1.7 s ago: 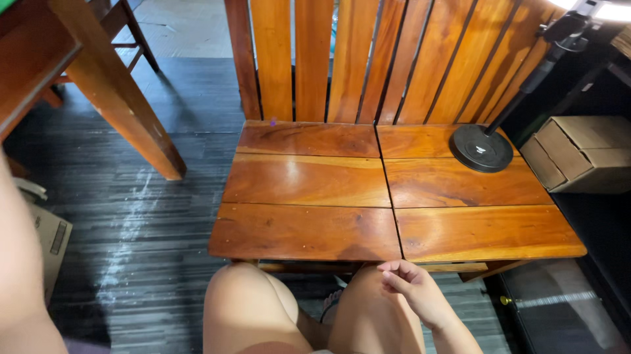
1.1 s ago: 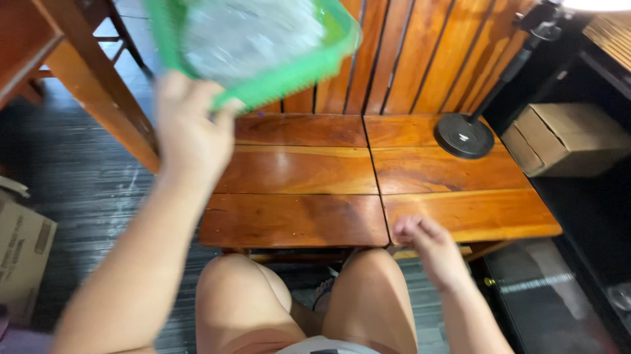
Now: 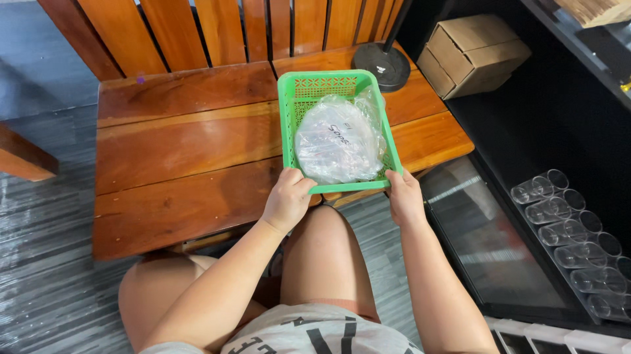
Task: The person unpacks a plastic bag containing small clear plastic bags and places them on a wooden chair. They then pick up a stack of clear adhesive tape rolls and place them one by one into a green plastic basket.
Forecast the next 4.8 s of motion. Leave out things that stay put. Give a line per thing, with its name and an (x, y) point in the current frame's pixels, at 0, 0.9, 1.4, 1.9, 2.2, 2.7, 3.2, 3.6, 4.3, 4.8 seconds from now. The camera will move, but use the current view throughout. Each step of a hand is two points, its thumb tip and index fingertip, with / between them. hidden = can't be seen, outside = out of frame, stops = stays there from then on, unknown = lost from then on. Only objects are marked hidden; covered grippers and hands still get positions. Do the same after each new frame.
large translucent plastic bag with writing: (340, 141) (341, 142) (340, 127) (326, 125) (328, 130) (311, 111) (179, 125) (182, 144) (199, 106) (215, 111)
left hand: (309, 181)/(311, 188) (328, 191)/(326, 189) (346, 183)/(319, 131) (301, 132)/(314, 141) (300, 138)/(304, 135) (287, 154)/(262, 123) (154, 160)/(160, 142) (129, 141)/(138, 140) (168, 52)/(175, 59) (219, 31)/(225, 46)
right hand: (388, 173)/(385, 165) (365, 173)/(377, 173) (363, 118)/(363, 115) (330, 153)/(335, 111) (337, 160)/(337, 141) (323, 72)/(326, 62) (181, 67)/(182, 65) (186, 99)/(201, 95) (226, 119)/(227, 92) (200, 118)/(217, 88)

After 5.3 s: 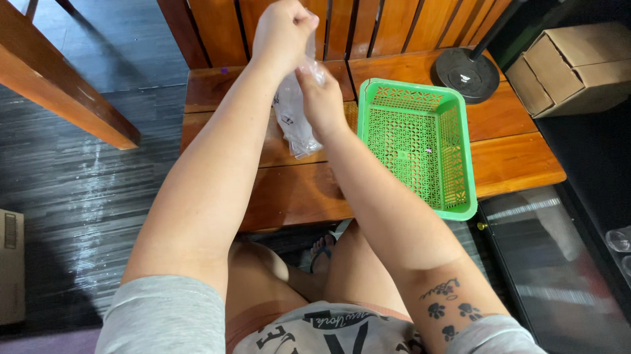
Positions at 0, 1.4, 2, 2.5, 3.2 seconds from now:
large translucent plastic bag with writing: (298, 106) (310, 90) (326, 88) (303, 78) (364, 50)
bunch of small clear plastic bags: hidden hidden (311, 120) (290, 110) (286, 104)
left hand: (314, 16)/(314, 31) (280, 33)/(288, 43) (313, 54)/(323, 52) (316, 147)/(254, 101) (318, 137)/(278, 103)
right hand: (298, 68)/(296, 59) (318, 101)/(333, 83) (330, 89)/(339, 78) (329, 62)/(343, 55) (382, 51)/(378, 53)

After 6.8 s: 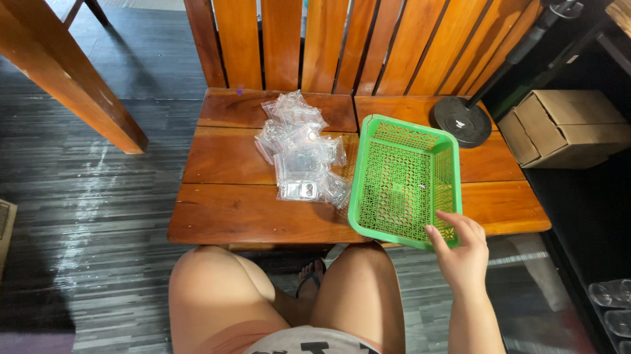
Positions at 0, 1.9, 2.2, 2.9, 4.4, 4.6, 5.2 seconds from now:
stack of white tape rolls: hidden hidden hidden outside (315, 213) (324, 211) (327, 192)
thin white tape roll: hidden hidden hidden hidden (318, 199) (328, 199) (329, 179)
right hand: (426, 229)/(437, 215) (239, 149)/(234, 124) (139, 169)/(134, 146) outside (324, 233)/(339, 202) (331, 232)/(347, 203) (410, 254)/(413, 235)

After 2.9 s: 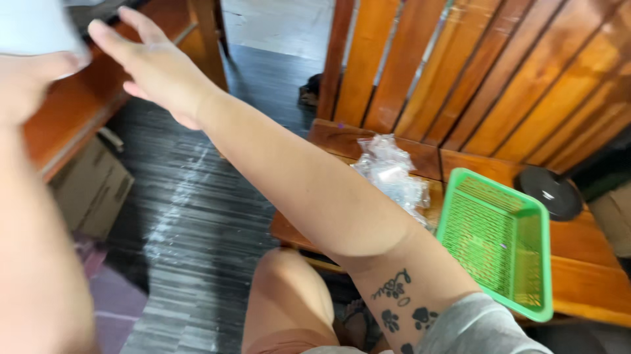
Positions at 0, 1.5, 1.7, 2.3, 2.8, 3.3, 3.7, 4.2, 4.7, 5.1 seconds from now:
green plastic basket: (492, 242) (492, 242) (492, 242) (501, 235) stops
stack of white tape rolls: (37, 28) (402, 239) (407, 241) (411, 224) (420, 237) (415, 233) stops
thin white tape roll: hidden (407, 228) (413, 231) (416, 214) (424, 226) (418, 219) stops
left hand: (87, 55)/(51, 32) (410, 269)/(380, 214) (412, 270)/(386, 217) (414, 256)/(393, 206) (423, 270)/(406, 213) (421, 243)/(413, 209) (422, 263)/(414, 217) (422, 268)/(411, 225) (402, 257)/(406, 224) (386, 211)/(390, 204)
right hand: (96, 25)/(119, 11) (408, 260)/(425, 236) (413, 262)/(431, 240) (486, 305)/(492, 286) (504, 293)/(507, 281) (506, 297)/(509, 283) (506, 298)/(511, 286) (507, 299)/(514, 288) (521, 291)/(527, 288) (470, 259)/(471, 249)

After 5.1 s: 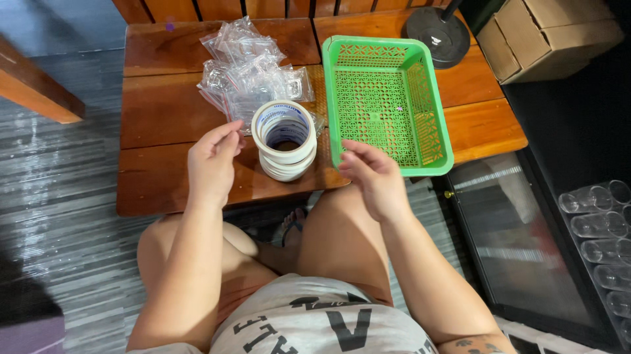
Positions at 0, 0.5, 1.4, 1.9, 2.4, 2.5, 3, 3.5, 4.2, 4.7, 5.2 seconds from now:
thin white tape roll: (284, 129) (281, 130) (335, 125) (439, 133) (436, 139) stops
left hand: (236, 135)/(239, 123) (247, 139)/(246, 123) (306, 136)/(304, 112) (411, 141)/(416, 120) (425, 143)/(420, 129) (426, 144)/(419, 129) (428, 145)/(421, 128) (431, 146)/(421, 130) (462, 184)/(463, 171) (345, 265)/(345, 268) (241, 182)/(264, 196)
right hand: (347, 157)/(347, 143) (314, 150)/(315, 129) (364, 151)/(372, 132) (456, 165)/(473, 147) (449, 176)/(465, 149) (449, 177)/(464, 149) (451, 180)/(466, 148) (448, 179)/(463, 145) (455, 178)/(481, 147) (403, 168)/(412, 151) (359, 168)/(360, 152)

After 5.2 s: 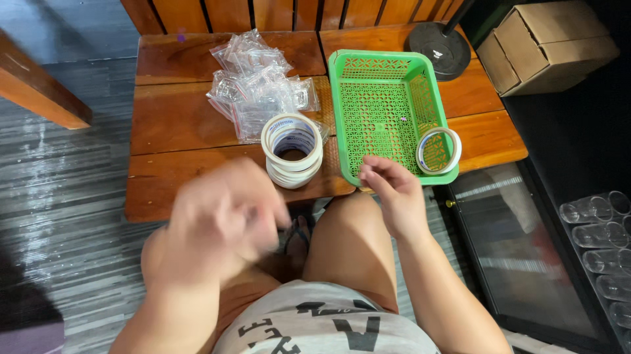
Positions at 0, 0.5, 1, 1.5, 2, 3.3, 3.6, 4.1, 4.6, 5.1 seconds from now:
thin white tape roll: (291, 141) (291, 141) (292, 139) (292, 139) (293, 139) (436, 144) (444, 144) (437, 148) stops
left hand: (259, 183)/(278, 197) (260, 143)/(255, 124) (268, 146)/(259, 127) (270, 147)/(261, 128) (277, 148)/(264, 127) (417, 157)/(414, 127) (426, 157)/(427, 134) (426, 157)/(421, 138) (427, 157)/(425, 144) (427, 152)/(418, 136)
right hand: (365, 174)/(366, 158) (326, 162)/(329, 141) (321, 163)/(323, 142) (321, 163)/(323, 142) (322, 163)/(324, 143) (451, 182)/(472, 157) (461, 183)/(479, 153) (452, 193)/(462, 155) stops

